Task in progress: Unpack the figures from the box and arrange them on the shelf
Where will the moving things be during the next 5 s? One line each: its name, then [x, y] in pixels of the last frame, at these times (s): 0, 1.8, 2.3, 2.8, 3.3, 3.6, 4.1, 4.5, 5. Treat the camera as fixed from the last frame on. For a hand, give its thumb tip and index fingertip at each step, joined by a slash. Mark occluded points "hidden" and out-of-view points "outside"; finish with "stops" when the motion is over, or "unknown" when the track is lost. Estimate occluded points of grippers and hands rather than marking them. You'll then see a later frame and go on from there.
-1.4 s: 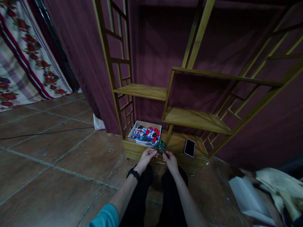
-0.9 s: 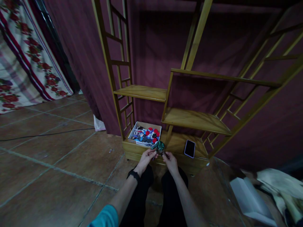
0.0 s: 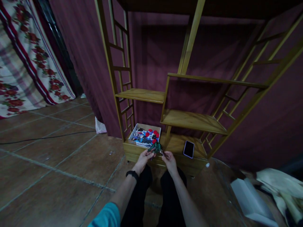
green-caped action figure: [157, 148] [169, 153] [165, 149] [162, 137] [161, 138] [157, 139] [159, 139] [165, 141] [165, 142]
left hand: [154, 154]/[154, 149] [167, 164]/[168, 157] [161, 156]/[161, 151] [160, 145]/[160, 144] [160, 147]/[161, 147] [155, 147]/[155, 146] [158, 150]/[155, 147] [160, 153]/[159, 149] [161, 154]/[160, 149]

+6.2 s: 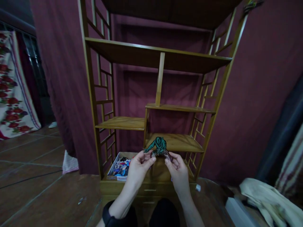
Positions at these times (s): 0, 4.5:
green-caped action figure: [160, 146] [189, 99]
left hand: [155, 159]/[153, 152] [182, 105]/[182, 105]
right hand: [167, 161]/[168, 154] [193, 106]/[193, 107]

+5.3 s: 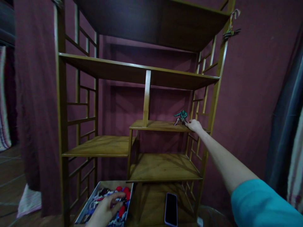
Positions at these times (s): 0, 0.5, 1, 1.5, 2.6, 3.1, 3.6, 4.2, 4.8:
silvery white and lilac figure: hidden hidden hidden [95, 209] [99, 202] [107, 192] [112, 190] stops
right hand: [186, 124]/[188, 125] [187, 124]/[188, 124] [198, 130]/[195, 123] outside [104, 208]/[101, 212] [114, 201]/[112, 201] [120, 197]/[119, 198] [119, 198]/[117, 198] [118, 197]/[117, 199]

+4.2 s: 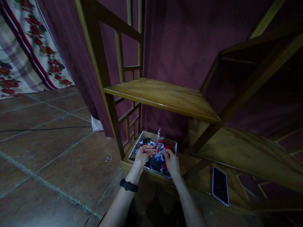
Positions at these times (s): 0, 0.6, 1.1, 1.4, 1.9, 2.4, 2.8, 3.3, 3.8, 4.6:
silvery white and lilac figure: [159, 145] [159, 145] [157, 143] [157, 144] [156, 144] [152, 141] [150, 144] [153, 144] [153, 143] [155, 140]
left hand: [155, 150]/[152, 148] [156, 149]/[154, 147] [155, 149]/[154, 148] [155, 149]/[155, 147] [155, 149]/[157, 147] [151, 145]/[151, 142] [149, 146]/[147, 143] [153, 147]/[151, 145] [155, 148]/[153, 146] [156, 151]/[155, 151]
right hand: [165, 153]/[163, 152] [163, 151]/[162, 153] [158, 152]/[157, 154] [155, 154]/[154, 157] [152, 156]/[151, 158] [153, 155]/[150, 154] [159, 152]/[157, 151] [156, 155]/[152, 151] [159, 152]/[156, 149] [161, 151]/[158, 147]

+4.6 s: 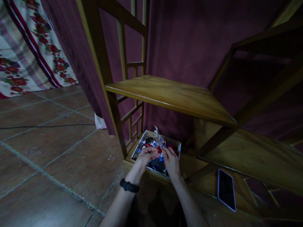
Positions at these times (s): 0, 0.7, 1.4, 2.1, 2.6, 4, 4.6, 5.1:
left hand: [159, 151]/[158, 152] [161, 153]/[160, 153] [161, 151]/[159, 152] [159, 150]/[158, 150] [157, 150]/[158, 149] [157, 148]/[158, 146] [156, 147]/[157, 146] [162, 150]/[162, 148]

